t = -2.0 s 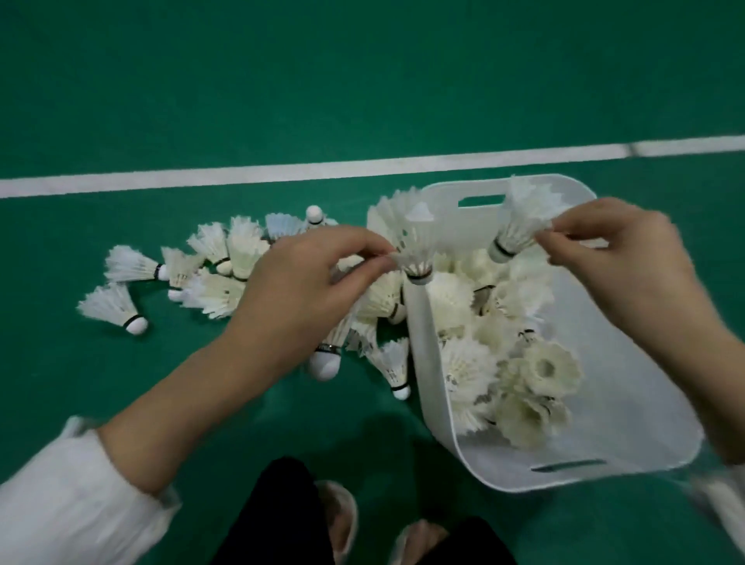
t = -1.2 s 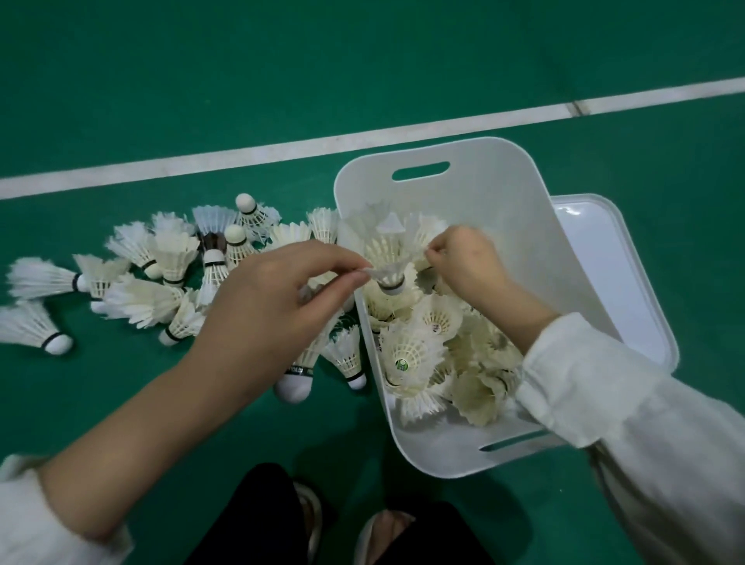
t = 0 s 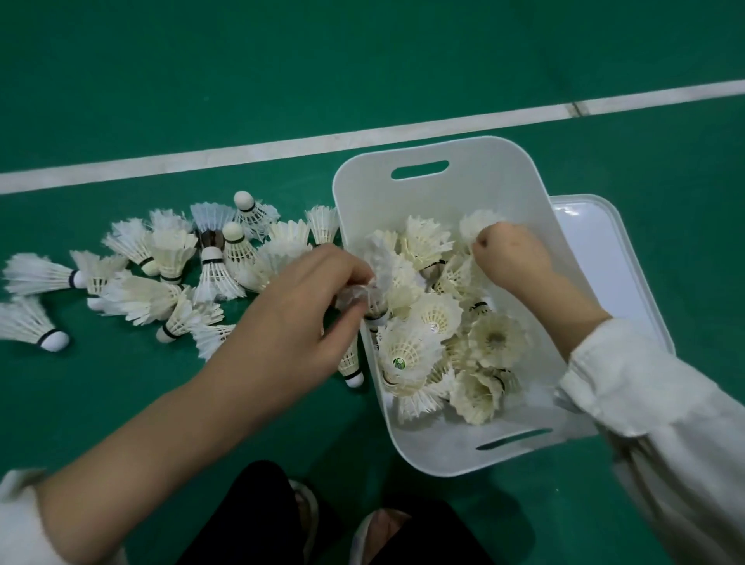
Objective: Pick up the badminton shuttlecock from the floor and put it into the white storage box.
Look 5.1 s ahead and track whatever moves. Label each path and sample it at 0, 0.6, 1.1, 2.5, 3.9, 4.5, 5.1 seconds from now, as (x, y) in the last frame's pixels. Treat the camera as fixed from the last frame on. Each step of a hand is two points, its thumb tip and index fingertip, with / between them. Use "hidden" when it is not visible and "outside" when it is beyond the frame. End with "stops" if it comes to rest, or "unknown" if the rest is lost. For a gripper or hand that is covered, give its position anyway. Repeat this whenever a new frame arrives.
white feather shuttlecock: (368, 294) (389, 288) (438, 263) hidden hidden hidden hidden
white feather shuttlecock: (212, 340) (212, 340) hidden (165, 336) (194, 337) (175, 339) (452, 210)
cream feather shuttlecock: (145, 298) (145, 298) (145, 298) (145, 298) (169, 405) (132, 429) (270, 356)
cream feather shuttlecock: (186, 317) (186, 317) (186, 317) (186, 317) (195, 321) (150, 341) (334, 225)
left hand: (369, 298)/(370, 289) (382, 306)/(383, 290) (253, 331)/(253, 333) (209, 361)/(211, 352) (185, 334)/(206, 295) (152, 348)/(142, 354) (317, 257)/(315, 258)
right hand: (486, 242)/(490, 260) (398, 313)/(390, 307) (431, 273)/(437, 286) (224, 354)/(206, 335) (243, 339)/(249, 346) (236, 328)/(244, 340) (477, 215)/(477, 217)

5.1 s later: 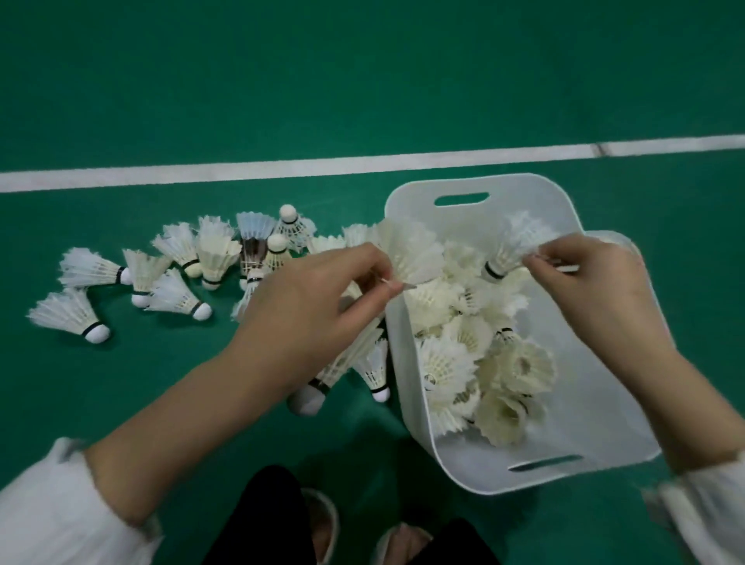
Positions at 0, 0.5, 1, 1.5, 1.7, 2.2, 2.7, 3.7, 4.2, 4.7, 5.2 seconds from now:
white feather shuttlecock: (514, 245) (476, 291) hidden hidden hidden hidden hidden hidden hidden hidden hidden
cream feather shuttlecock: (338, 367) (362, 377) (379, 388) (380, 292) (371, 296) (376, 292) (445, 203) hidden hidden hidden hidden
cream feather shuttlecock: (407, 250) (437, 270) (458, 270) (477, 212) (420, 238) (413, 253) hidden hidden hidden hidden hidden
white feather shuttlecock: (337, 335) (337, 335) (337, 335) (337, 335) (337, 335) (337, 335) (337, 335) (316, 347) (247, 368) (262, 350) (256, 351)
white feather shuttlecock: (177, 296) (177, 296) (177, 296) (177, 296) (177, 296) (177, 296) (177, 296) (177, 296) (177, 296) (177, 296) (108, 395)
left hand: (403, 281)/(391, 280) (440, 297)/(429, 294) (461, 304)/(447, 303) (394, 297)/(384, 282) (367, 300)/(363, 300) (371, 291)/(362, 287) (318, 297)/(319, 272) (297, 330)/(285, 352) (226, 352)/(215, 379) (152, 286)/(143, 273) (79, 338)/(87, 339)
right hand: (529, 249)/(526, 251) (477, 302)/(481, 310) (476, 308)/(469, 236) (479, 223)/(476, 222) (419, 245)/(421, 245) (431, 233)/(418, 197) (460, 211)/(453, 210) (313, 279)/(307, 274) (259, 383)/(257, 382) (263, 359)/(265, 368) (249, 358)/(261, 368)

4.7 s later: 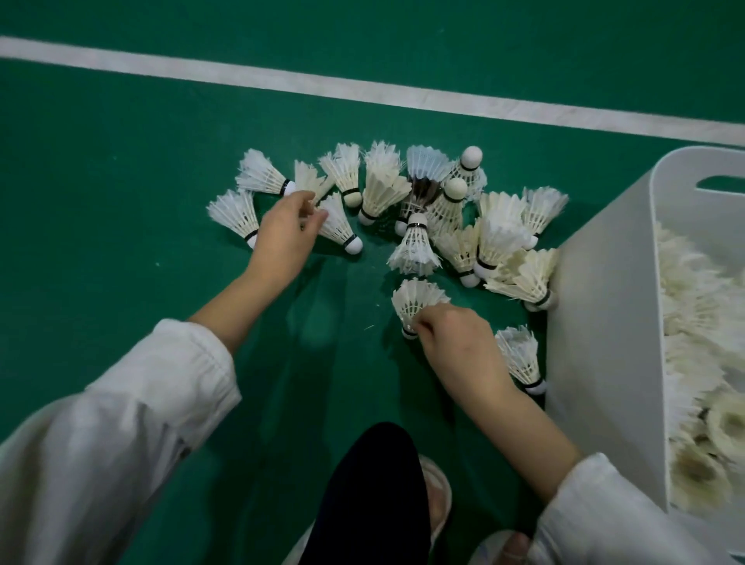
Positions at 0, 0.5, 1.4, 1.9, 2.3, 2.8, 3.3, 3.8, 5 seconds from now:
white feather shuttlecock: (417, 305) (410, 304) (430, 284) outside (738, 276) hidden hidden hidden hidden
white feather shuttlecock: (336, 224) (264, 303) (304, 331) (546, 331) (574, 344) (590, 367) (658, 296) (673, 288) (700, 390)
white feather shuttlecock: (235, 215) (235, 214) (364, 257) (675, 253) (714, 266) outside outside outside hidden
left hand: (324, 207)/(314, 191) (258, 242)/(261, 245) (346, 269)/(344, 263) (721, 246)/(679, 244) outside/(717, 260) outside/(740, 303) (736, 318)/(728, 303) outside/(708, 328) (466, 305)/(460, 306)
right hand: (422, 317)/(417, 325) (409, 311)/(413, 325) (431, 292)/(434, 302) outside (696, 281)/(679, 291) outside outside outside (744, 401)/(719, 359)

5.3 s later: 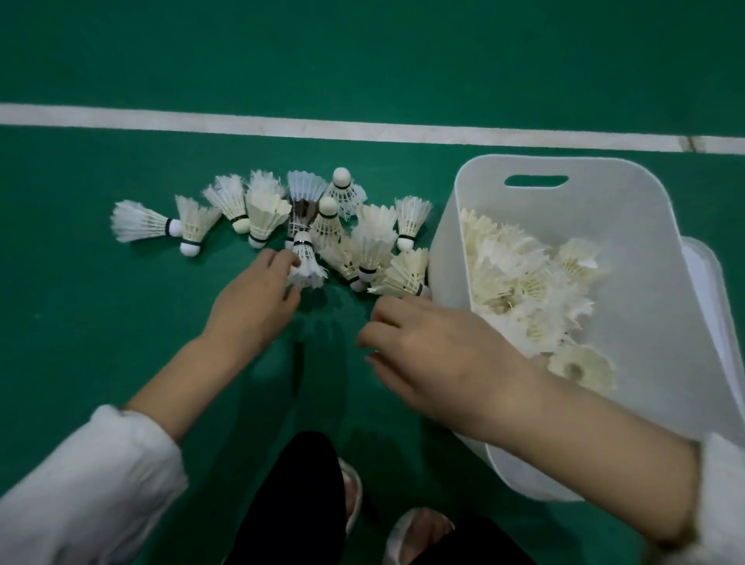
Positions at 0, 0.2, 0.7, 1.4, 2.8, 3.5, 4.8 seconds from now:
white feather shuttlecock: (306, 262) (305, 262) (309, 291) (318, 312) (305, 251) (578, 301) hidden
cream feather shuttlecock: (267, 217) (267, 217) (267, 217) (258, 242) (205, 328) (370, 406) (442, 335)
cream feather shuttlecock: (194, 224) (194, 224) (194, 224) (194, 224) (235, 243) (450, 299) (579, 388)
left hand: (299, 281)/(299, 260) (299, 278)/(287, 240) (294, 286)/(278, 316) (249, 244)/(244, 241) (229, 253)/(214, 265) (456, 334)/(428, 334) (464, 330)/(449, 315)
right hand: (366, 351)/(367, 342) (315, 313)/(314, 298) (307, 316)/(310, 299) (325, 321)/(329, 326) (312, 257)/(326, 285) (589, 322)/(582, 330) (622, 430)/(592, 426)

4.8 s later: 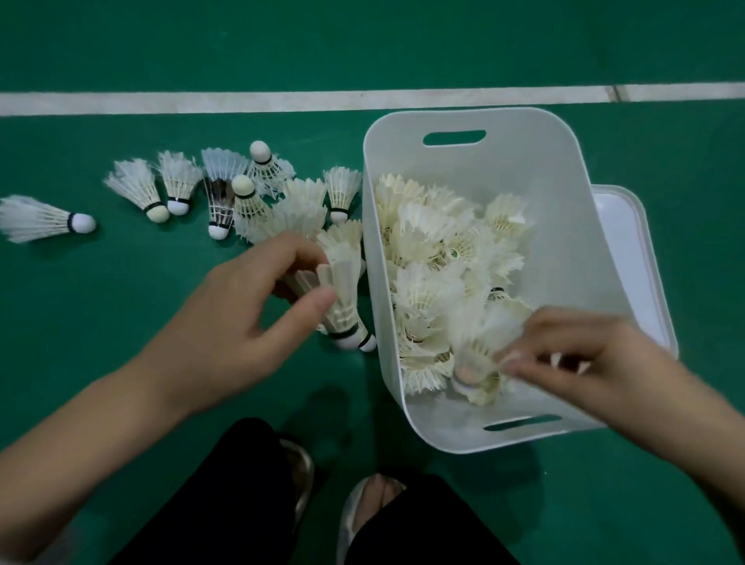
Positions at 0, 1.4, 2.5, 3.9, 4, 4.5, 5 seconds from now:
cream feather shuttlecock: (338, 301) (429, 364) hidden hidden hidden hidden (425, 365)
white feather shuttlecock: (364, 339) (364, 339) (248, 296) (207, 261) (208, 261) (199, 228) (494, 263)
white feather shuttlecock: (44, 219) (44, 219) (44, 219) (136, 237) (137, 245) (100, 314) (234, 370)
white feather shuttlecock: (138, 189) (138, 189) (138, 189) (138, 189) (147, 197) (143, 220) (343, 256)
left hand: (337, 291)/(335, 279) (332, 318)/(323, 303) (232, 305)/(231, 302) (111, 180)/(88, 151) (122, 189)/(117, 179) (123, 235)/(126, 237) (317, 277)/(331, 268)
right hand: (505, 371)/(488, 372) (444, 390)/(431, 381) (244, 287)/(245, 284) (199, 258)/(209, 265) (202, 260)/(210, 268) (194, 230)/(205, 238) (522, 269)/(531, 282)

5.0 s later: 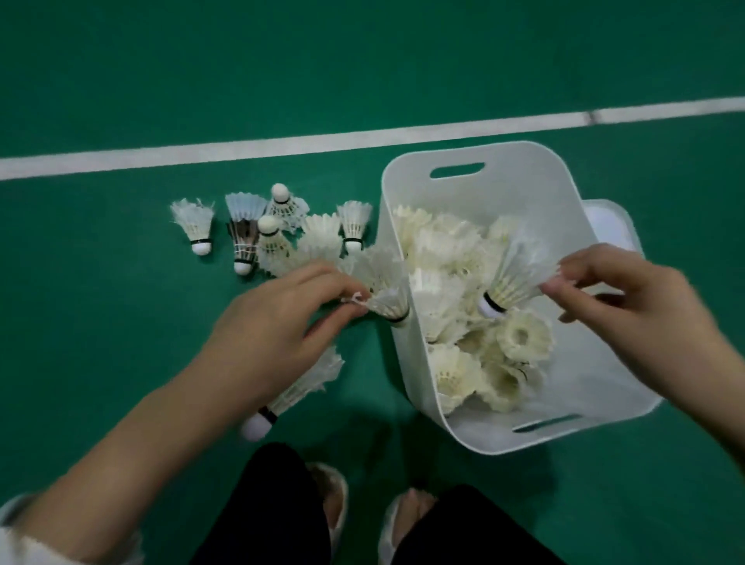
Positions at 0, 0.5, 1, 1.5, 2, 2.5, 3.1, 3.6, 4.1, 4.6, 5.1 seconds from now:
white feather shuttlecock: (512, 280) (491, 335) (478, 345) (517, 355) hidden hidden hidden hidden hidden hidden hidden
white feather shuttlecock: (293, 393) (360, 398) (371, 402) (373, 401) (436, 332) (449, 289) (496, 331) (496, 338) hidden hidden hidden
white feather shuttlecock: (381, 283) (454, 301) (461, 308) (463, 309) (506, 333) (506, 349) hidden hidden hidden hidden hidden
white feather shuttlecock: (321, 252) (321, 252) (321, 252) (321, 252) (321, 252) (321, 252) (321, 252) (321, 252) (316, 248) (265, 262) (265, 336)
cream feather shuttlecock: (355, 278) (355, 278) (355, 278) (355, 278) (355, 278) (355, 278) (355, 278) (355, 278) (337, 286) (319, 294) (320, 298)
left hand: (367, 303)/(372, 295) (452, 331)/(438, 323) (458, 336)/(447, 332) (461, 337)/(450, 329) (451, 315)/(437, 311) (441, 308)/(430, 305) (343, 285)/(352, 283) (350, 332)/(352, 329) (308, 247)/(310, 224) (248, 271)/(238, 278) (269, 266)/(263, 254)
right hand: (539, 284)/(549, 294) (502, 348)/(507, 355) (500, 349)/(489, 354) (510, 328)/(486, 268) (509, 352)/(513, 351) (526, 324)/(508, 280) (507, 348)/(505, 348) (522, 343)/(498, 325) (325, 284)/(314, 274) (329, 298)/(324, 299) (311, 295)/(322, 301)

